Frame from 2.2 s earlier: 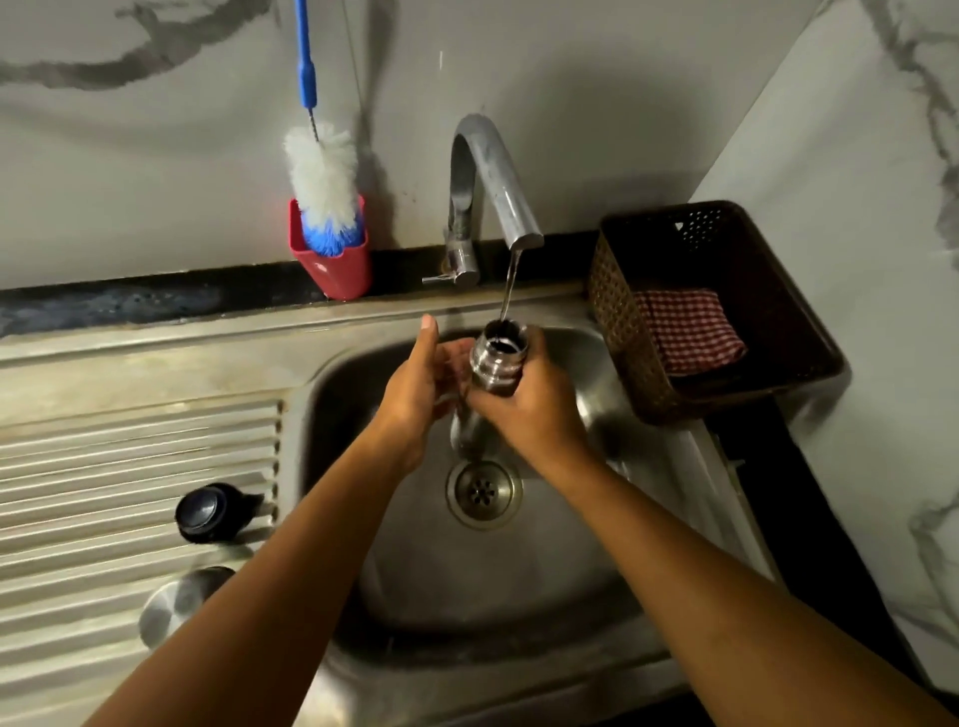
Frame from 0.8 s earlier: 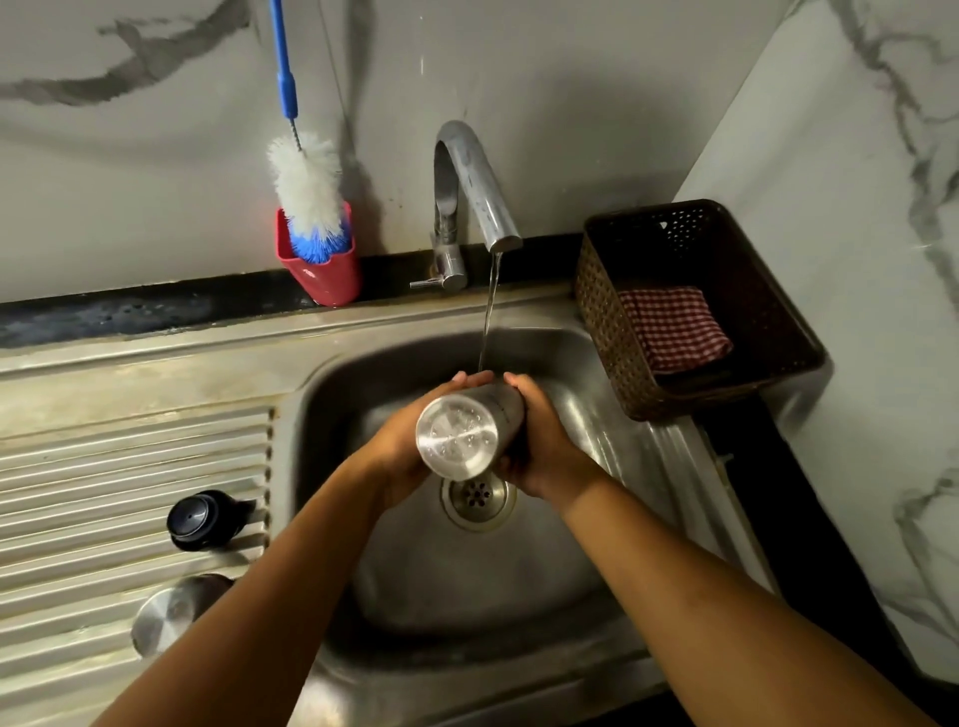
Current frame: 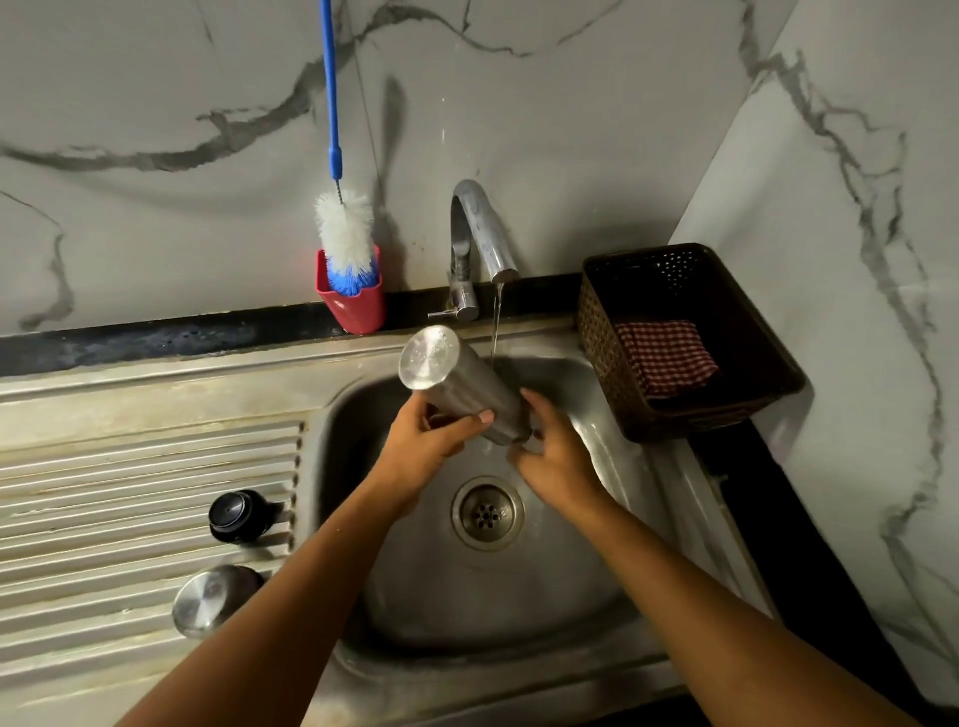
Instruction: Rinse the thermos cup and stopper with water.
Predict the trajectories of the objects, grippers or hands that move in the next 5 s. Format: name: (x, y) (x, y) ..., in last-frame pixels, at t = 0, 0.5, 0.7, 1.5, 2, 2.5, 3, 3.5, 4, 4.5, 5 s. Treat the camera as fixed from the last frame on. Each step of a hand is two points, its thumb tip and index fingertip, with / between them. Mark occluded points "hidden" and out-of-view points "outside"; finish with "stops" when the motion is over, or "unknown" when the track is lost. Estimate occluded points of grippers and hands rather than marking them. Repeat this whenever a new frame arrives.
stainless steel thermos bottle: (466, 387) (473, 426) (457, 431) (188, 374) (183, 392) (170, 396) stops
black thermos stopper: (240, 516) (240, 516) (240, 516) (240, 516) (240, 516) (240, 516) (237, 514) (450, 405) (495, 360) (483, 367) (486, 381)
left hand: (489, 419)/(471, 390) (420, 484)/(439, 421) (403, 501)/(424, 440) (147, 426)/(165, 384) (138, 463)/(159, 399) (140, 451)/(143, 396) (191, 490)/(214, 508) (431, 413)/(434, 381) (485, 324)/(499, 345) (490, 336)/(491, 351) (478, 336)/(499, 391)
right hand: (506, 443)/(523, 387) (440, 485)/(475, 414) (427, 493)/(461, 423) (168, 448)/(221, 358) (162, 462)/(211, 375) (162, 465)/(217, 364) (219, 536)/(226, 495) (459, 396)/(453, 388) (506, 321)/(484, 345) (497, 343)/(483, 367) (492, 351)/(488, 342)

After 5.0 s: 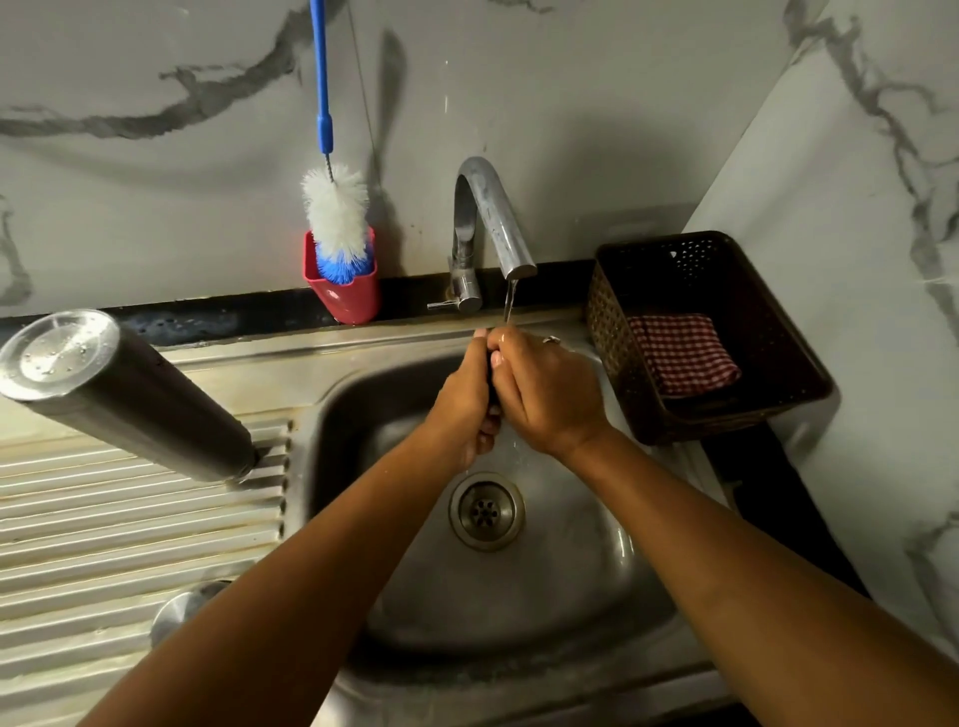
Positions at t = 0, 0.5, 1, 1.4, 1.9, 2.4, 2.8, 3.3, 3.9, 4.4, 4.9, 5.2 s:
black thermos stopper: (491, 381) (481, 375) (504, 358) (478, 357) (490, 359) (502, 361) (507, 349) (502, 356) (496, 363) (504, 371) (513, 379) (518, 384)
left hand: (483, 332)/(507, 394) (475, 310)/(503, 349) (498, 338)/(505, 346) (457, 322)/(497, 374) (477, 332)/(511, 379) (509, 335)/(509, 330) (536, 371)/(521, 324) (489, 317)/(507, 341) (492, 347)/(495, 335) (458, 343)/(489, 364) (472, 338)/(490, 347) (500, 345)/(517, 359)
right hand: (500, 351)/(494, 339) (491, 326)/(483, 325) (517, 311)/(488, 352) (477, 352)/(483, 325) (499, 339)/(494, 336) (520, 341)/(503, 350) (517, 321)/(478, 367) (509, 334)/(490, 351) (512, 346)/(483, 346) (467, 376)/(462, 345) (475, 348)/(472, 323) (494, 323)/(473, 349)

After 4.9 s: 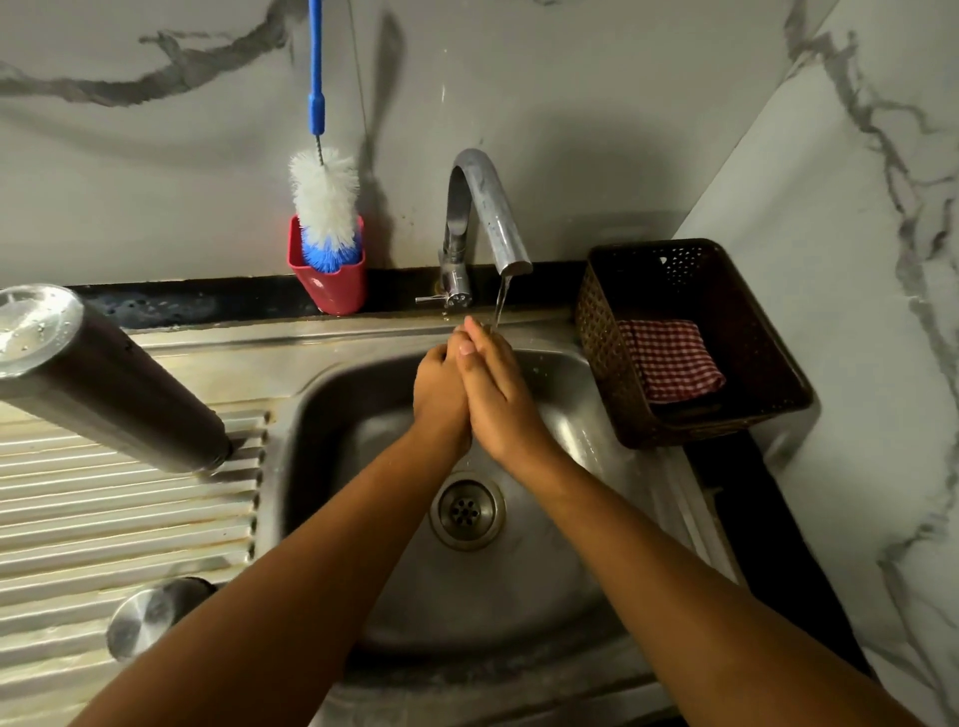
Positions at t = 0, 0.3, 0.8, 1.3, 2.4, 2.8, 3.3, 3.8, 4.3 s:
black thermos stopper: (500, 377) (505, 382) (489, 387) (481, 373) (494, 378) (477, 361) (485, 366) (482, 373) (466, 372)
left hand: (461, 333)/(479, 344) (489, 342)/(506, 357) (475, 352)/(501, 384) (463, 349)/(497, 368) (488, 390)/(482, 358) (437, 363)/(446, 352) (442, 379)/(456, 375) (429, 372)/(457, 378) (425, 371)/(459, 384)
right hand: (464, 344)/(462, 318) (483, 319)/(461, 345) (473, 326)/(455, 357) (472, 314)/(466, 353) (497, 353)/(492, 357) (487, 366)/(485, 340) (502, 353)/(460, 369) (484, 394)/(486, 352) (464, 366)/(462, 349)

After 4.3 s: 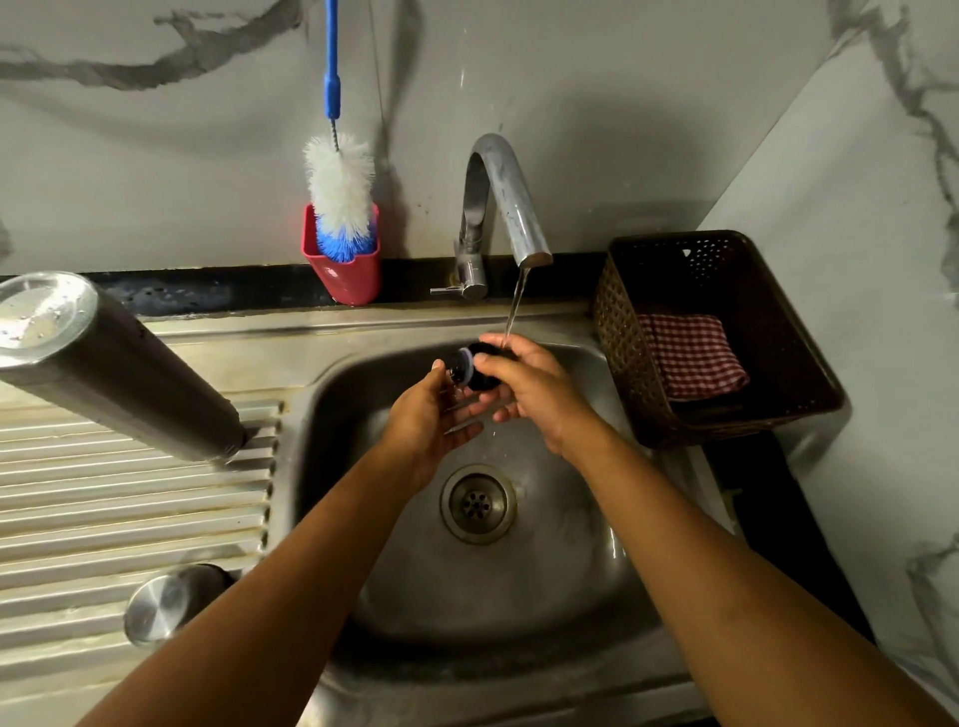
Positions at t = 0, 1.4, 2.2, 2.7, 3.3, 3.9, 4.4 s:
black thermos stopper: (481, 366) (501, 368) (524, 352) (531, 453) (536, 501) (511, 559) (352, 545)
chrome faucet handle: (447, 291) (447, 289) (469, 283) stops
left hand: (439, 364)/(473, 377) (462, 318)/(457, 293) (450, 362)/(468, 378) (450, 467)/(460, 452) (475, 519)/(499, 483) (435, 598)/(464, 579) (297, 558)/(315, 535)
right hand: (479, 360)/(476, 342) (491, 358)/(501, 348) (521, 374)/(519, 319) (521, 484)/(528, 428) (536, 530)/(538, 475) (494, 596)/(507, 552) (311, 614)/(345, 530)

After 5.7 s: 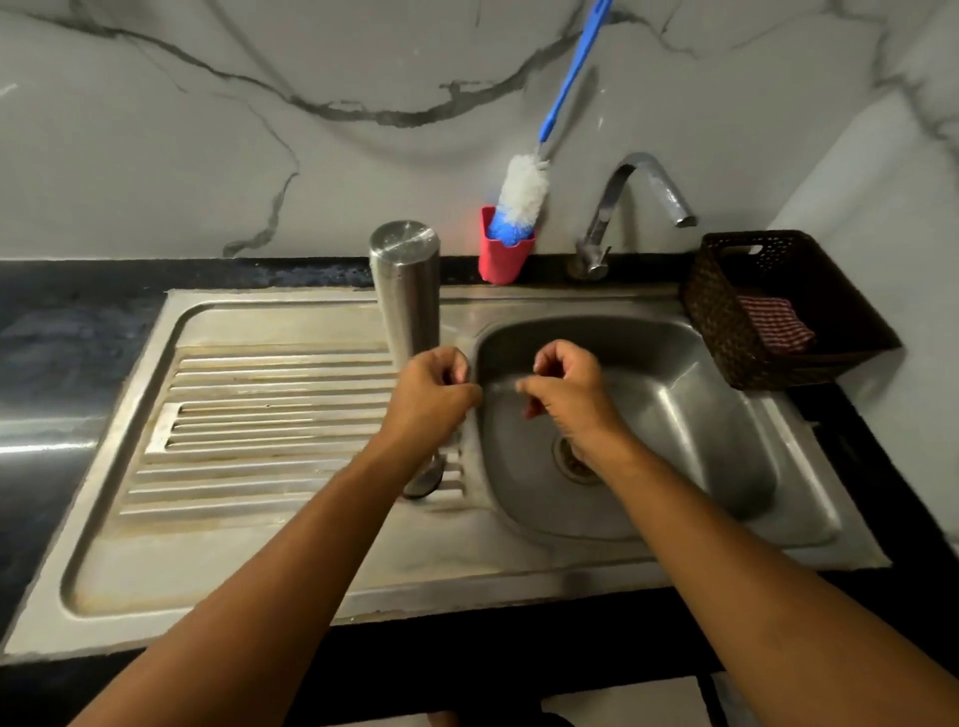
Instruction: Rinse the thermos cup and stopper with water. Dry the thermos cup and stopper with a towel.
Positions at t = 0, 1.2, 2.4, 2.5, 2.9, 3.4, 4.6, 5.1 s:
stainless steel thermos bottle: (409, 297) (409, 297) (409, 297) (409, 297) (409, 297) (407, 300) (549, 358) (564, 389)
red and white checkered towel: (775, 322) (748, 315) (744, 283) (695, 303) (613, 341) (509, 303) (596, 344) (631, 393)
left hand: (477, 401)/(465, 389) (746, 315)/(771, 296) (695, 270)/(694, 261) (631, 276)/(630, 269) (580, 315)/(595, 322) (411, 306)/(377, 291) (534, 289)/(588, 323) (562, 334)/(620, 362)
right hand: (520, 386)/(534, 375) (737, 318)/(740, 314) (784, 292)/(752, 275) (729, 307)/(699, 298) (608, 330)/(572, 329) (514, 293)/(507, 284) (582, 376)/(554, 337) (611, 428)/(579, 378)

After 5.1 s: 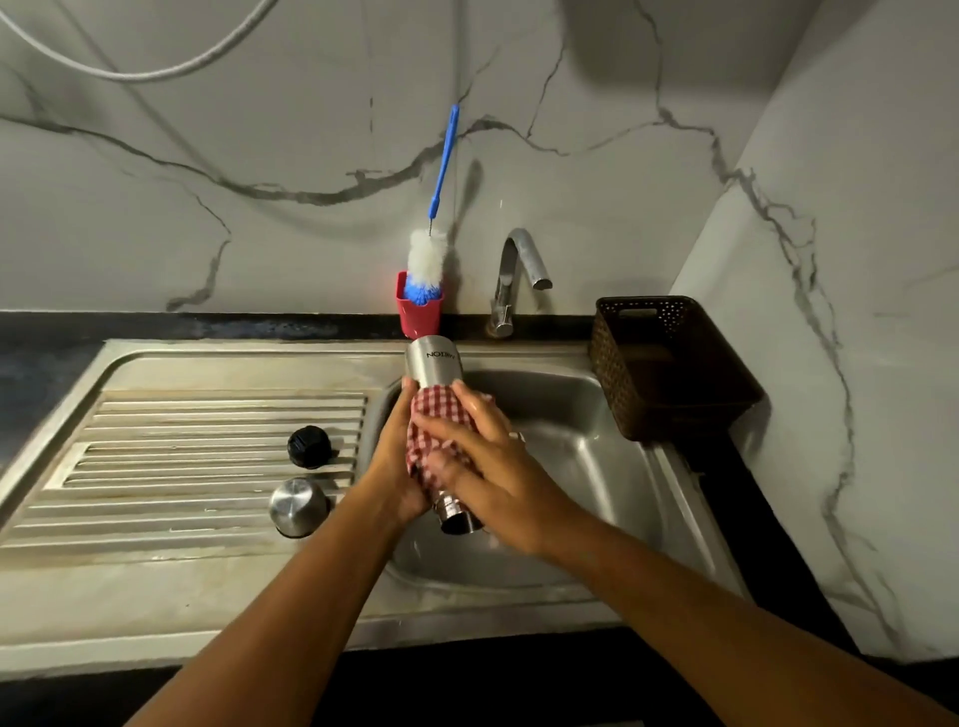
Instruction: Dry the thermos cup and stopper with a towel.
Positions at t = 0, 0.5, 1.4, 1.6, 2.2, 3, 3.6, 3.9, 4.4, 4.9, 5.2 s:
stainless steel thermos bottle: (444, 432) (445, 433) (482, 447) (455, 452) (473, 459) (489, 445) (450, 380) (453, 369) (426, 390) (437, 377) (413, 406)
red and white checkered towel: (437, 424) (445, 437) (495, 378) (460, 458) (473, 402) (541, 362) (577, 368) (513, 420) (518, 464) (520, 450) (565, 388)
left hand: (416, 377)/(474, 404) (418, 389)/(469, 415) (467, 388)/(507, 419) (430, 388)/(496, 435) (474, 394)/(517, 428) (553, 407)/(509, 346) (462, 343)/(441, 342) (474, 339)/(441, 342) (390, 330)/(401, 364) (454, 371)/(401, 357) (403, 377)/(372, 387)
right hand: (429, 459)/(411, 414) (434, 475)/(417, 424) (474, 405)/(470, 356) (460, 492)/(435, 446) (470, 437)/(455, 389) (521, 347)/(512, 322) (588, 357)/(568, 325) (506, 422)/(516, 375) (508, 408)/(459, 445) (505, 433)/(490, 425) (568, 396)/(565, 358)

